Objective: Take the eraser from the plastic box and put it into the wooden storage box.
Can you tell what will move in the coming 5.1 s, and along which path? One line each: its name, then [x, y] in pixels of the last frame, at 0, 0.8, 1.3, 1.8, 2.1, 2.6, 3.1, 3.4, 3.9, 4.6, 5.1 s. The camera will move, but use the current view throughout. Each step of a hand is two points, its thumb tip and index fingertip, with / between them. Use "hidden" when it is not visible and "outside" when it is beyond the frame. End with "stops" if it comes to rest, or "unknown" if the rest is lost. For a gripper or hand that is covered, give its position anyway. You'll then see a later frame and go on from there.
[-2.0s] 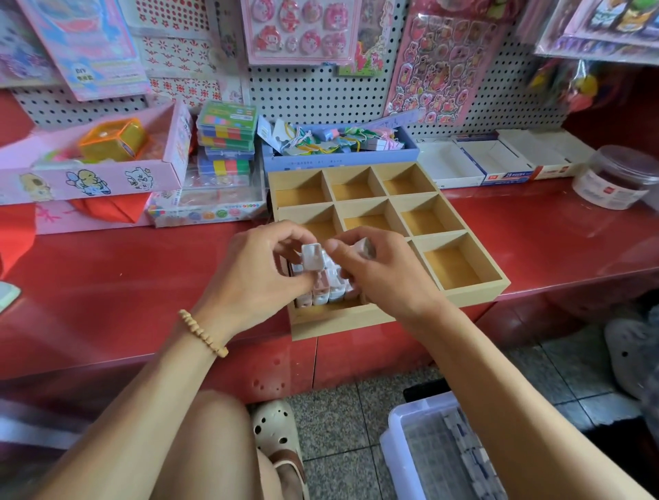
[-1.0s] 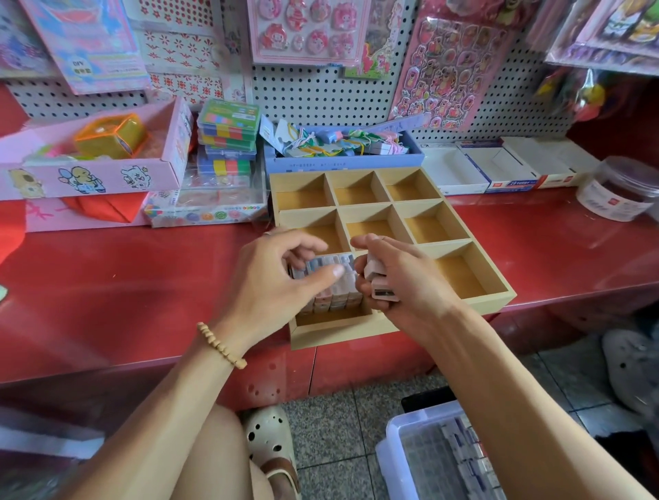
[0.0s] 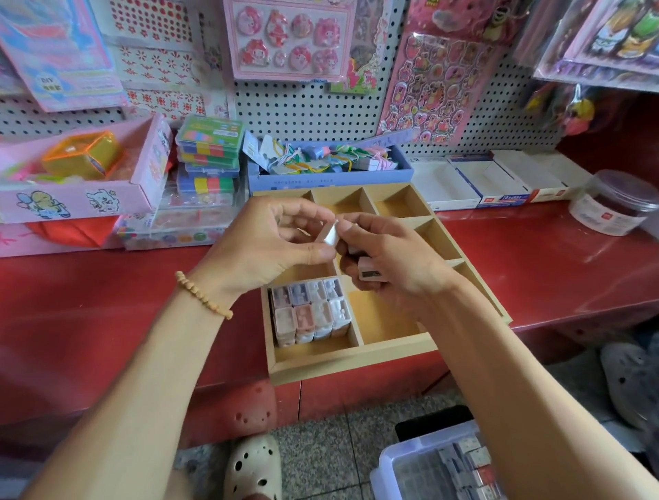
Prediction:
white eraser-like block: [328, 234] [314, 257] [316, 248] stops
pale blue eraser-like block: [376, 265] [390, 252] [365, 249] [330, 235] [311, 217] [302, 246] [295, 248] [291, 250] [304, 252] stops
pink eraser-like block: [371, 270] [404, 277] [389, 277] [363, 264] [360, 250] [370, 239] [365, 237] [365, 234] [361, 238] [327, 230] [311, 239]
left hand: [336, 258]/[336, 222] [321, 260]/[317, 236] [315, 236]/[315, 225] [332, 253]/[337, 231] [316, 232]/[317, 212] [304, 253]/[303, 247] [305, 252]/[312, 242] [304, 247]/[291, 237] [303, 242]/[305, 245] [335, 236]/[328, 230] [319, 243]/[315, 233]
right hand: [337, 224]/[325, 235] [391, 241]/[372, 239] [361, 243]/[359, 246] [329, 231]/[327, 236] [344, 206]/[332, 223] [364, 240]/[355, 225] [363, 235]/[358, 227] [369, 220]/[353, 232] [366, 219]/[353, 239] [332, 218]/[338, 233] [316, 226]/[319, 240]

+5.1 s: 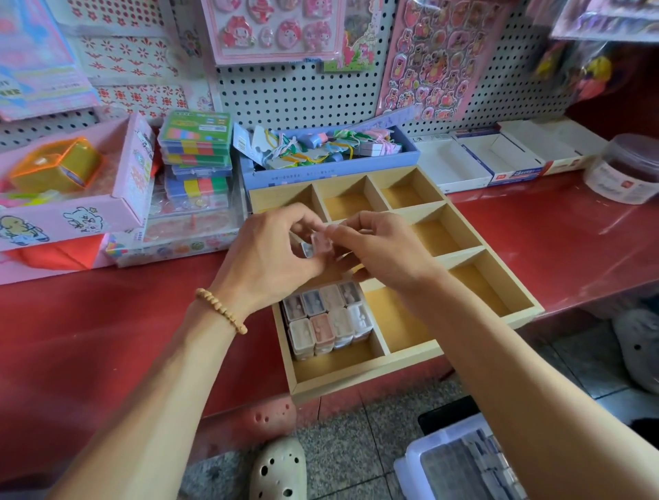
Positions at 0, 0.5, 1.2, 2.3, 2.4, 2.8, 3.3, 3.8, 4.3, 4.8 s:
pink eraser-like block: [321, 242] [297, 256] [295, 251] hidden hidden hidden hidden hidden hidden hidden
left hand: [331, 246]/[326, 236] [307, 261]/[300, 247] [316, 250]/[312, 239] outside outside outside outside outside outside outside
right hand: [326, 228]/[331, 243] [367, 221]/[367, 235] [381, 229]/[381, 237] outside outside outside outside outside outside outside

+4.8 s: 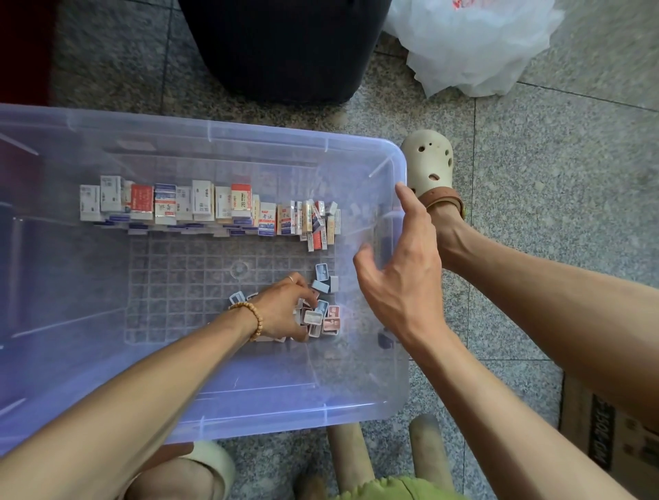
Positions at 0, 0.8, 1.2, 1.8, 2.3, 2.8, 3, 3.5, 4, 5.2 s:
handful of pastel eraser-like blocks: [303, 310] [294, 317] [269, 289] [177, 255] outside hidden hidden hidden hidden hidden
pink eraser-like block: hidden hidden hidden [244, 273] outside hidden hidden hidden hidden hidden
left hand: [310, 337]/[318, 302] [288, 338]/[306, 320] [290, 312]/[299, 287] [229, 247]/[216, 207] unknown
right hand: [367, 242]/[402, 184] [369, 243]/[402, 185] [364, 246]/[397, 189] [229, 286]/[237, 269] unknown

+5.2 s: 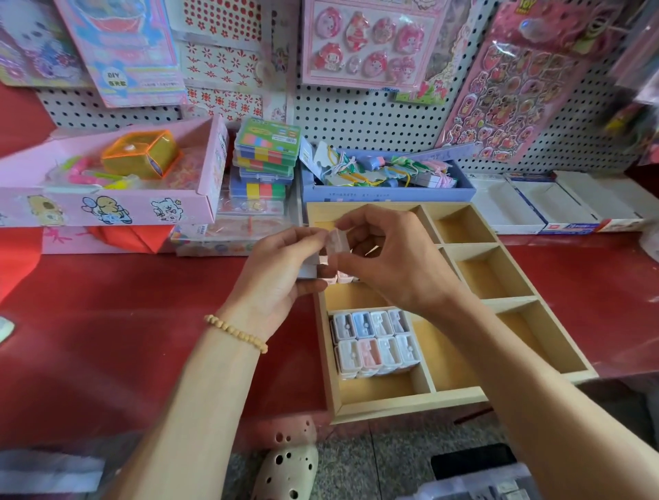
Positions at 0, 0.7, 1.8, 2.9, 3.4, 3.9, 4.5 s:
handful of pastel eraser-like blocks: [309, 267] [282, 248] [318, 264] [317, 290] [317, 266] hidden hidden
pale pink eraser-like block: [338, 243] [348, 282] [375, 282] hidden hidden hidden hidden
pink eraser-like block: hidden hidden [334, 257] [353, 265] [379, 272] [363, 285] [361, 296]
white eraser-like block: hidden hidden hidden hidden hidden [322, 246] [339, 253]
left hand: [328, 232]/[333, 236] [286, 241]/[299, 221] [332, 239]/[330, 247] [354, 260]/[360, 271] [318, 264]/[337, 245] [325, 242]/[329, 253] [340, 247]/[338, 257]
right hand: [328, 260]/[335, 232] [346, 292]/[347, 271] [372, 286]/[367, 260] [346, 273]/[336, 245] [375, 277]/[377, 262] [360, 284]/[352, 264] [336, 266]/[340, 242]

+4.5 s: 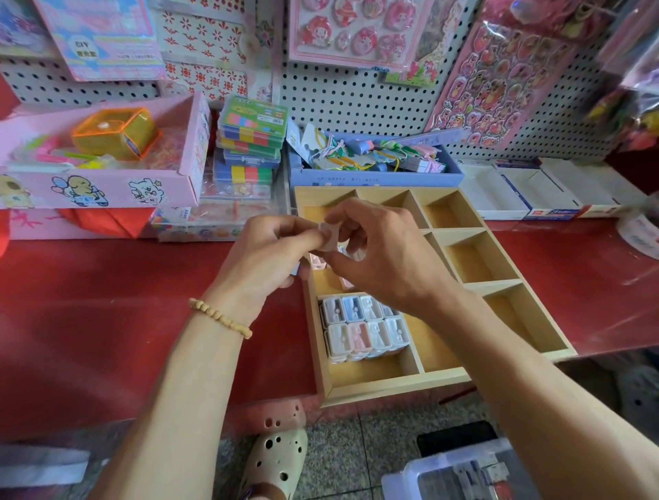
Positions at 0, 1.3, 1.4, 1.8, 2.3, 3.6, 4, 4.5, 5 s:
white eraser-like block: [328, 236] [338, 268] [338, 268] [336, 274] stops
blue eraser-like block: [295, 268] [308, 242] [307, 241] [332, 233] [324, 265] [320, 276] stops
left hand: [329, 230]/[328, 240] [311, 240]/[305, 230] [306, 246]/[300, 232] [337, 241]/[326, 232] [292, 261]/[280, 265] [319, 325]/[304, 320] outside outside outside
right hand: [326, 250]/[329, 225] [334, 278]/[333, 261] [334, 279]/[332, 258] [329, 247]/[334, 225] [319, 276]/[320, 257] [347, 268]/[356, 256] [598, 465]/[603, 429] outside outside

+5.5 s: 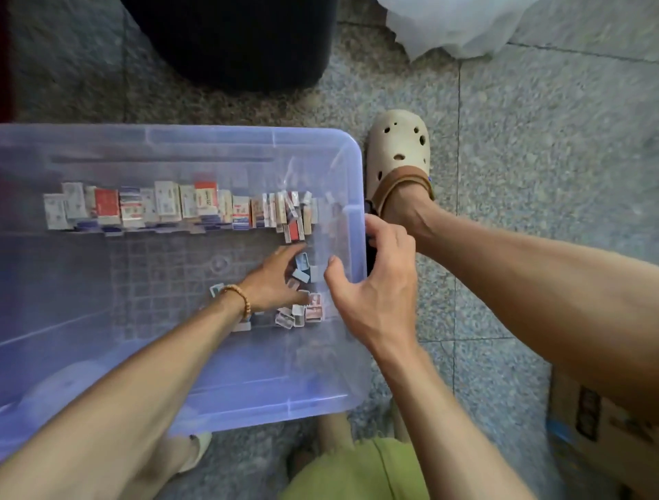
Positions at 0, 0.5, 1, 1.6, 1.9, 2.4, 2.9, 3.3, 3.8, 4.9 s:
handful of blue and white eraser-like blocks: [297, 278] [302, 313] [304, 319] [251, 285] [148, 285] hidden hidden hidden hidden hidden
left hand: [311, 301]/[307, 249] [304, 330]/[315, 310] [314, 331]/[306, 324] [276, 286]/[275, 270] [175, 270]/[180, 246] unknown
right hand: [337, 259]/[359, 221] [337, 261]/[356, 225] [337, 260]/[355, 226] [340, 243]/[362, 205] [211, 284]/[218, 248] outside unknown

